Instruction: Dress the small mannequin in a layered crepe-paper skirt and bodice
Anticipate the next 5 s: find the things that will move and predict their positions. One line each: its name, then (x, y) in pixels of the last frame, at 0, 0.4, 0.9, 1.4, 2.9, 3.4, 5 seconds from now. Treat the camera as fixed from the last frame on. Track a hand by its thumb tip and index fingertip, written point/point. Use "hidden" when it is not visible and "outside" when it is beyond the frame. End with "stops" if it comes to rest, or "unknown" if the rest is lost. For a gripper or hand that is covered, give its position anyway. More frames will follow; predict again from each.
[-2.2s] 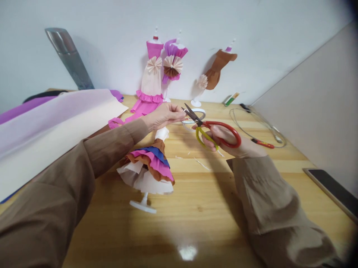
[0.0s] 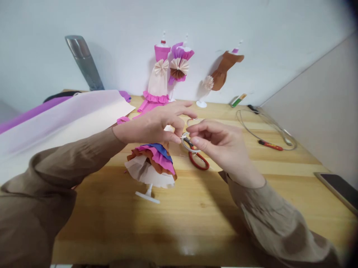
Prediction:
small strip of white tape: (185, 137) (185, 153) (161, 188) (146, 186) (166, 180) hidden hidden
left hand: (180, 142)/(176, 144) (181, 148)/(178, 148) (164, 188)/(169, 191) (141, 183)/(143, 181) (163, 173)/(166, 183) (171, 172)/(173, 174) (170, 167)/(171, 167)
right hand: (189, 137)/(187, 134) (185, 145)/(191, 152) (176, 163)/(178, 175) (155, 191)/(155, 198) (176, 187)/(174, 189) (179, 173)/(180, 175) (174, 169)/(173, 170)

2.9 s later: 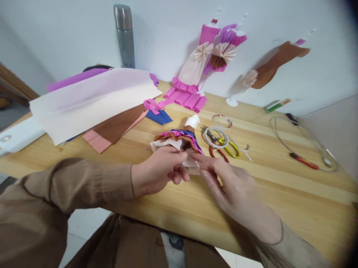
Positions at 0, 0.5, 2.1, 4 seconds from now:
left hand: (188, 154)/(193, 162) (197, 155)/(201, 156) (193, 151)/(195, 151) (191, 145)/(193, 145)
right hand: (204, 167)/(200, 169) (208, 156)/(206, 159) (201, 153)/(197, 155) (195, 165)/(193, 154)

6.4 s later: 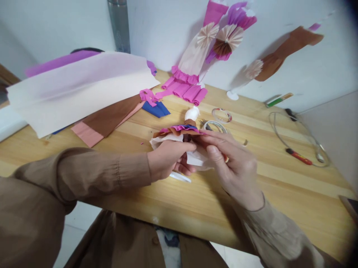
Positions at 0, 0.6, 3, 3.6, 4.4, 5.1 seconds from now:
small mannequin in layered crepe-paper skirt: (182, 133) (182, 133) (182, 133) (182, 133) (185, 136) (183, 126)
left hand: (194, 145)/(198, 149) (192, 140)/(200, 143) (177, 133)/(190, 132) (172, 127)/(182, 128) (181, 146)/(180, 144) unknown
right hand: (208, 147)/(196, 139) (204, 150)/(196, 142) (194, 157)/(189, 136) (187, 159)/(190, 132) (222, 162)/(215, 145) (182, 169)/(176, 165)

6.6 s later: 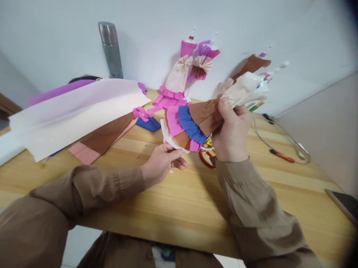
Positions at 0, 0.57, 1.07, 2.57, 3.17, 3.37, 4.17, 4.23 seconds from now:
small mannequin in layered crepe-paper skirt: (208, 116) (205, 119) (205, 118) (204, 120) (221, 117) (220, 117) (193, 126) (193, 125)
left hand: (187, 150)/(183, 152) (178, 142)/(173, 146) (176, 140)/(175, 144) (172, 128)/(170, 138) (168, 122)/(177, 144) (168, 121)/(181, 145) (180, 133)/(179, 127) (179, 131)/(179, 126)
right hand: (222, 97)/(222, 96) (218, 99)/(218, 97) (218, 100)/(218, 97) (217, 101)/(214, 100) (238, 95)/(229, 95) (232, 99)/(221, 100) (206, 108)/(201, 105) (206, 107)/(203, 105)

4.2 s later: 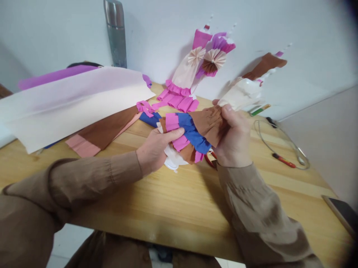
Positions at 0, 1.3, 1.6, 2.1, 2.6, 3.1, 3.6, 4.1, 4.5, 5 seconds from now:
small mannequin in layered crepe-paper skirt: (208, 124) (214, 122) (214, 122) (217, 120) (216, 121) (216, 121) (220, 120) (220, 121) (217, 122) (217, 121)
left hand: (193, 129)/(192, 123) (196, 146)/(191, 131) (195, 144)/(186, 134) (201, 160)/(198, 154) (198, 161)/(194, 157) (195, 158)/(199, 153) (196, 154)/(195, 153) (189, 144)/(186, 151) (190, 138)/(183, 145) (195, 138)/(187, 150)
right hand: (224, 105)/(220, 102) (231, 101)/(231, 101) (231, 99)/(229, 101) (237, 97)/(233, 103) (237, 98)/(234, 101) (239, 98)/(233, 101) (240, 96)/(234, 99) (239, 96)/(235, 99) (236, 98)/(232, 98) (233, 99)/(231, 96)

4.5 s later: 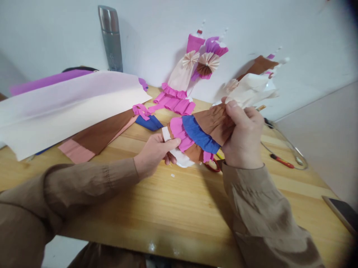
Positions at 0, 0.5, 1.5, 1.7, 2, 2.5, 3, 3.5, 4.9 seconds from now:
small mannequin in layered crepe-paper skirt: (211, 124) (212, 124) (219, 123) (210, 126) (208, 130) (198, 127) (202, 122) (203, 117) (201, 115)
left hand: (185, 141)/(179, 149) (190, 141)/(183, 154) (180, 164)/(184, 153) (155, 161)/(155, 160) (150, 141)/(142, 142) (179, 145)/(186, 122) (181, 152)/(192, 123) (163, 134)/(175, 120) (171, 133)/(172, 110)
right hand: (229, 101)/(225, 101) (227, 102)/(225, 98) (242, 110)/(240, 104) (237, 116)/(230, 104) (236, 119)/(229, 91) (219, 111)/(212, 104) (204, 118)/(207, 105) (211, 111)/(214, 106) unknown

